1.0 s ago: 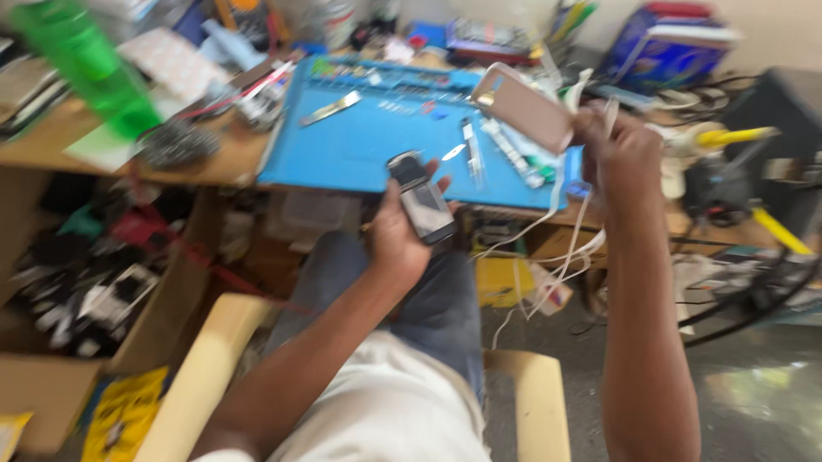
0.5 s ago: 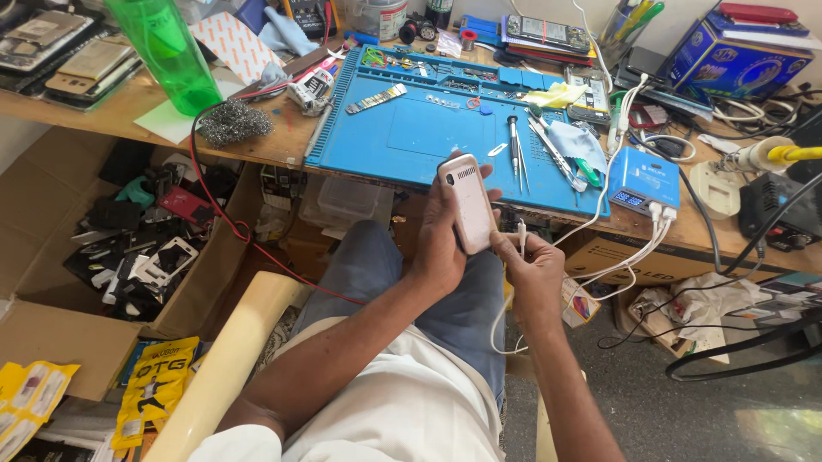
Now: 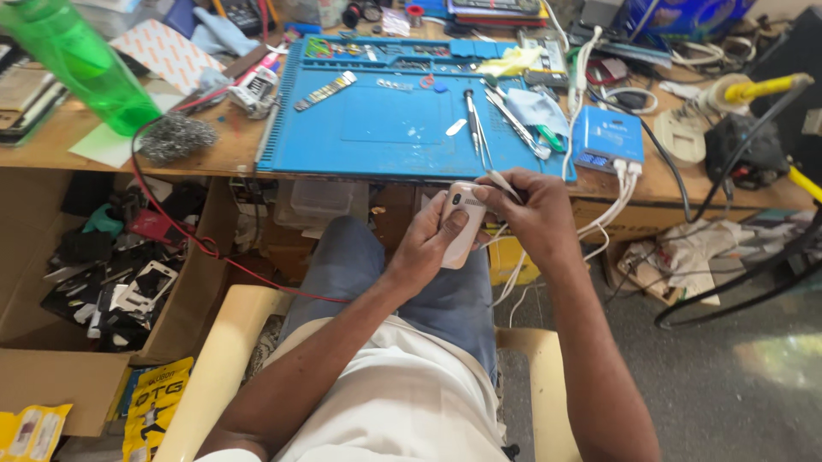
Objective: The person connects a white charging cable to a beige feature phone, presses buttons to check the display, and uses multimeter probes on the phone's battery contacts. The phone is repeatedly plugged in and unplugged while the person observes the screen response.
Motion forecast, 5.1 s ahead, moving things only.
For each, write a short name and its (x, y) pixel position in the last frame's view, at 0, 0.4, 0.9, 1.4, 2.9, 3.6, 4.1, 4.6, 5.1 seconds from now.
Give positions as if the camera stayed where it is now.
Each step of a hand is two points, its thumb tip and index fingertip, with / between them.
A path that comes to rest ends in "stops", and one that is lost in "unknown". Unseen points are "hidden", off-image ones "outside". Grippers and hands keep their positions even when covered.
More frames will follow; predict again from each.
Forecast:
beige feature phone: (460, 225) (440, 231) (431, 211) (449, 215) (414, 210) (414, 203) (427, 186) (498, 187) (484, 194)
beige phone back cover: (461, 225) (442, 232) (429, 210) hidden hidden hidden hidden hidden hidden
white charging cable: (505, 293) (549, 285) (540, 296) (554, 281) (534, 313) (536, 316) (469, 284) (498, 322) (498, 321)
left hand: (460, 212)/(475, 200) (420, 195)/(437, 196) (414, 199)/(438, 174) (433, 196)/(448, 188) (404, 197)/(399, 176) (412, 200)/(364, 162) (426, 177)/(394, 133) (476, 208)/(486, 189) (467, 220)/(474, 206)
right hand: (481, 193)/(480, 187) (453, 236)/(466, 210) (448, 255)/(457, 238) (470, 243)/(464, 242) (448, 261)/(455, 244) (454, 261)/(463, 247) (463, 253)/(475, 227) (491, 228)/(489, 207) (506, 219)/(485, 212)

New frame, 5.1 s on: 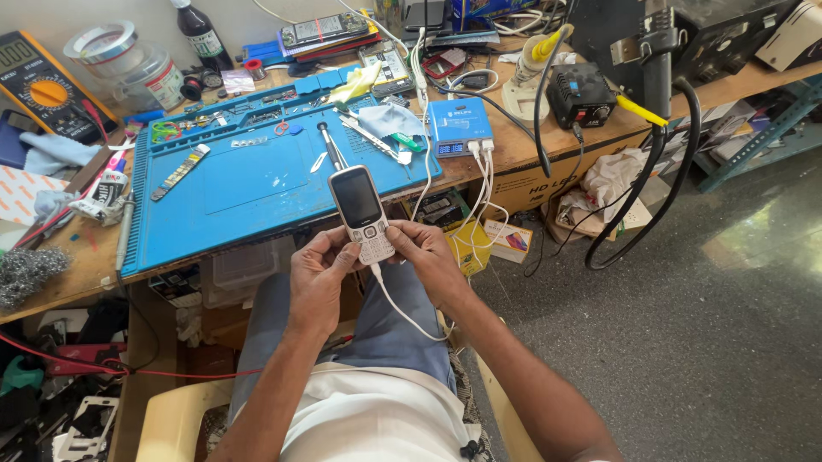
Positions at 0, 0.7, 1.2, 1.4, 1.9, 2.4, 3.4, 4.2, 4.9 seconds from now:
beige feature phone: (362, 214) (372, 207) (363, 215) (358, 195) (328, 166) (325, 168) (326, 168) (327, 170) (284, 167)
white charging cable: (417, 327) (419, 327) (415, 326) (416, 323) (392, 304) (400, 310) (400, 308) (401, 310) (383, 308)
left hand: (354, 244)/(358, 228) (362, 245)/(366, 225) (337, 215)/(369, 198) (322, 181)/(366, 165) (295, 147)/(348, 130) (290, 151)/(339, 131) (295, 157)/(338, 137) (294, 157)/(340, 135) (257, 143)/(273, 131)
right hand: (388, 231)/(372, 230) (399, 224)/(381, 224) (394, 228)/(375, 233) (400, 223)/(385, 218) (392, 232)/(382, 223) (384, 237)/(374, 231) (379, 239)/(372, 232) (379, 241)/(372, 235) (387, 236)/(381, 229)

